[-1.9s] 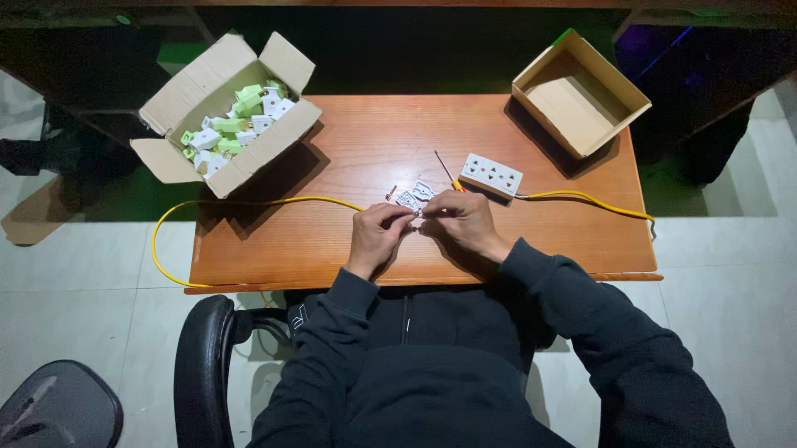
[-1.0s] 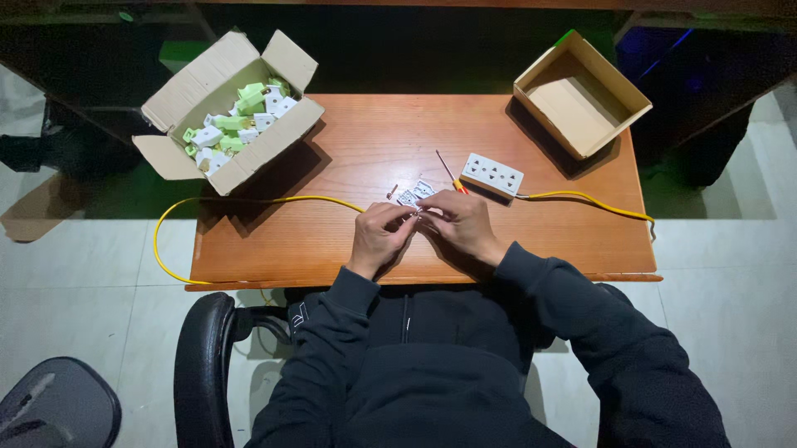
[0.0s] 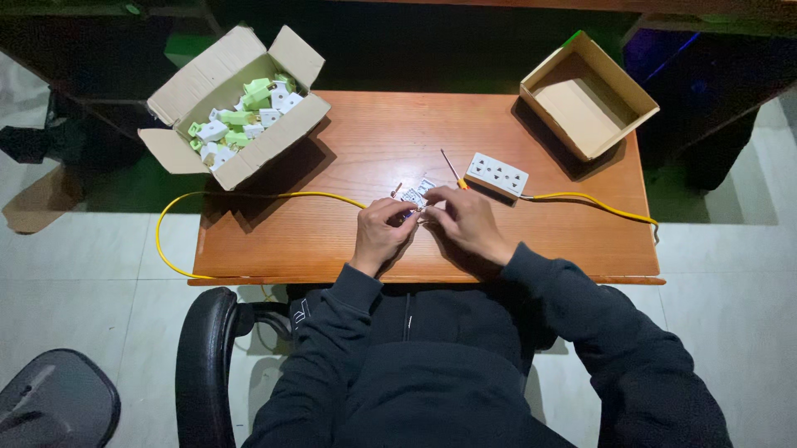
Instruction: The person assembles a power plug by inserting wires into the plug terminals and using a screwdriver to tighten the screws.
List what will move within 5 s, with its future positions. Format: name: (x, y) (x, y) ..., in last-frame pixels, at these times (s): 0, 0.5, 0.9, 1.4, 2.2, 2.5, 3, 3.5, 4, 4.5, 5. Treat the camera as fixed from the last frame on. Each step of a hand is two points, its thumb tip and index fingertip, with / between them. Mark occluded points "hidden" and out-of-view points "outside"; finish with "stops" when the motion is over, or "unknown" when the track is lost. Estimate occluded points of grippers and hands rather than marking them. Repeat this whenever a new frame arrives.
yellow-handled screwdriver: (460, 182) (458, 180) (458, 175) (439, 200) (435, 202) (434, 205) (429, 223) (428, 224) (428, 220) stops
brass plug pin: (418, 209) (407, 201) (408, 201) (408, 202) (408, 204) (410, 206) (412, 224) stops
left hand: (419, 213)/(418, 207) (409, 203)/(408, 200) (409, 205)/(408, 200) (409, 206)/(409, 202) (412, 207)/(409, 205) (414, 210)/(410, 209) (413, 230)/(412, 228) (408, 233)/(407, 229) stops
right hand: (428, 208)/(424, 197) (466, 208)/(472, 192) (473, 181)/(464, 174) (455, 199)/(444, 198) (459, 201)/(443, 199) (454, 204)/(436, 200) (447, 220)/(430, 218) (440, 227)/(429, 223) (436, 218)/(432, 214) (432, 221)/(428, 216) (426, 216)/(440, 214)

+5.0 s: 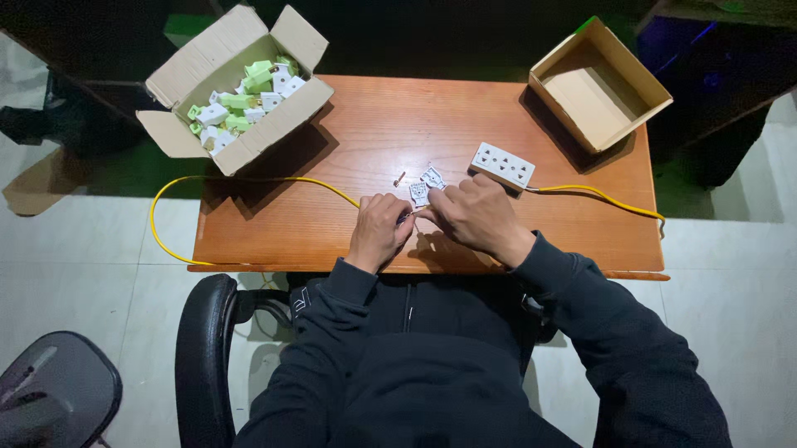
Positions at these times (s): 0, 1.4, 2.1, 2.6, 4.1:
right hand: (429, 207)/(443, 204) (418, 205)/(434, 199) (416, 205)/(427, 190) (421, 202)/(433, 198) (424, 202)/(432, 197)

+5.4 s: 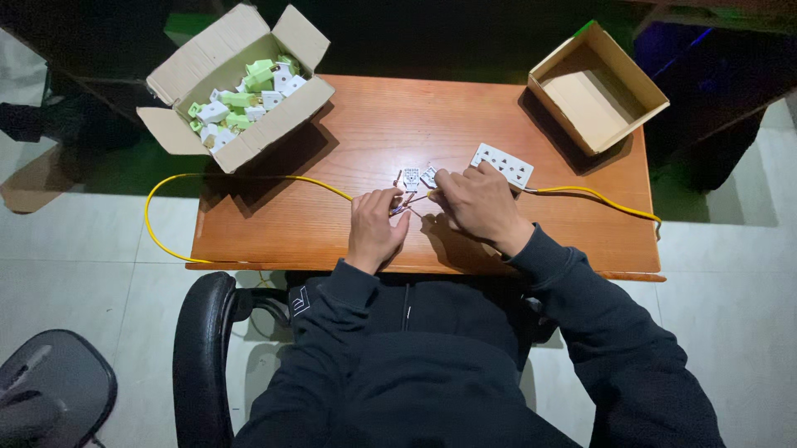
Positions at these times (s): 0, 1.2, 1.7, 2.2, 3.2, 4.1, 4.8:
left hand: (408, 217)/(402, 195) (402, 209)/(397, 205) (399, 208)/(399, 203) (401, 205)/(402, 199) (401, 201)/(402, 195) (394, 201)/(397, 195) (406, 203)/(403, 201)
right hand: (438, 194)/(447, 189) (435, 197)/(445, 200) (432, 200)/(443, 201) (426, 204)/(437, 205) (424, 202)/(440, 200) (425, 202)/(429, 198) (428, 194)/(436, 186)

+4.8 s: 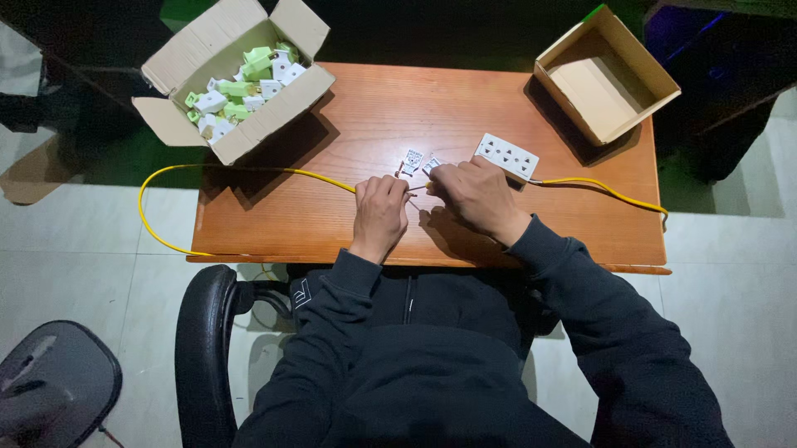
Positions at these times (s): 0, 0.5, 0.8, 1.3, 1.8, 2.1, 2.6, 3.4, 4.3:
yellow-handled screwdriver: (431, 185) (425, 196) (426, 192) (447, 162) (445, 162) (445, 161) (445, 163) (447, 162) (451, 179)
brass plug pin: (400, 169) (400, 169) (400, 169) (400, 169) (400, 169) (400, 169) (406, 173) (416, 178) (402, 176)
left hand: (408, 194)/(405, 193) (408, 196)/(405, 193) (408, 195)/(406, 191) (392, 185)/(385, 165) (397, 189)/(386, 167) (390, 183)/(398, 179) (398, 182)/(400, 169) (421, 188)/(417, 185) (400, 177)/(400, 167)
right hand: (431, 185)/(439, 178) (420, 200)/(436, 199) (422, 203)/(437, 196) (456, 179)/(461, 172) (405, 191)/(407, 191) (409, 202)/(411, 201) (413, 198)/(416, 199) (449, 177)/(453, 168) (457, 172)/(450, 175)

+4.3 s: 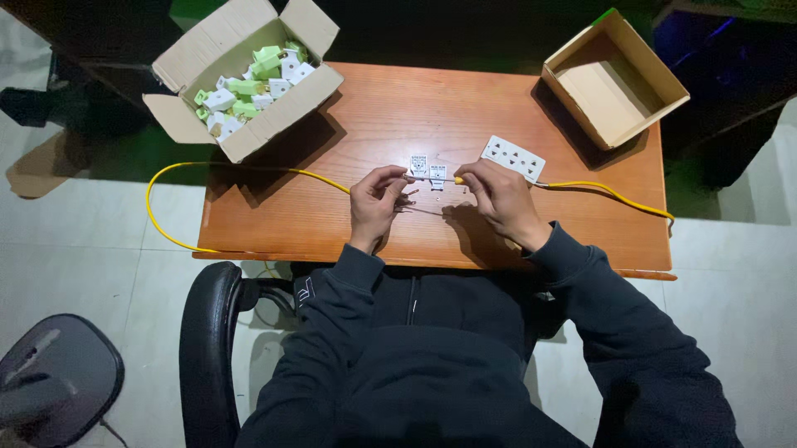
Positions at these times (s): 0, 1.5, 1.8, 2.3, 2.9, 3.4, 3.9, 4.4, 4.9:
yellow-handled screwdriver: (457, 180) (457, 175) (457, 175) (458, 174) (458, 176) (469, 163) (457, 192) (466, 187) (458, 209)
brass plug pin: (408, 177) (410, 178) (410, 177) (410, 179) (409, 179) (413, 190) (426, 198) (442, 187) (433, 193)
left hand: (407, 178)/(406, 168) (409, 181)/(407, 174) (410, 181)/(408, 176) (411, 183)/(411, 178) (410, 184)/(410, 178) (419, 193)/(415, 188) (428, 198)/(424, 193) (393, 205)/(392, 199) (414, 193)/(415, 185)
right hand: (463, 173)/(456, 176) (463, 170)/(460, 169) (462, 169)/(458, 169) (462, 168)/(458, 166) (459, 174)/(457, 167) (467, 178)/(461, 161) (427, 204)/(423, 198) (446, 187)/(446, 186) (445, 199)/(441, 193)

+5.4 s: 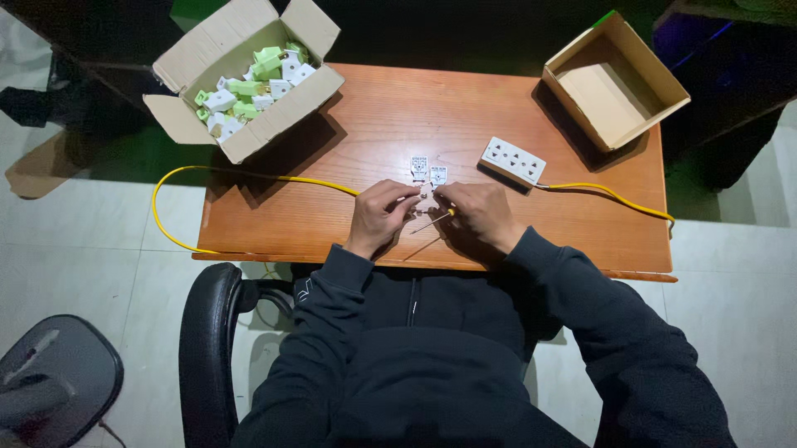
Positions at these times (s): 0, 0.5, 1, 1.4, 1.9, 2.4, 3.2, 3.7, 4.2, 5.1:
yellow-handled screwdriver: (450, 213) (447, 213) (445, 216) (446, 217) (447, 215) (446, 212) (446, 213) (457, 185) (443, 187) (423, 180)
right hand: (440, 204)/(434, 197) (438, 207)/(432, 196) (441, 212)/(434, 201) (443, 219)/(434, 203) (440, 208)/(431, 198) (442, 211)/(428, 199) (439, 209)/(427, 197) (446, 201)/(446, 175) (445, 185)/(444, 188) (413, 175)/(425, 171)

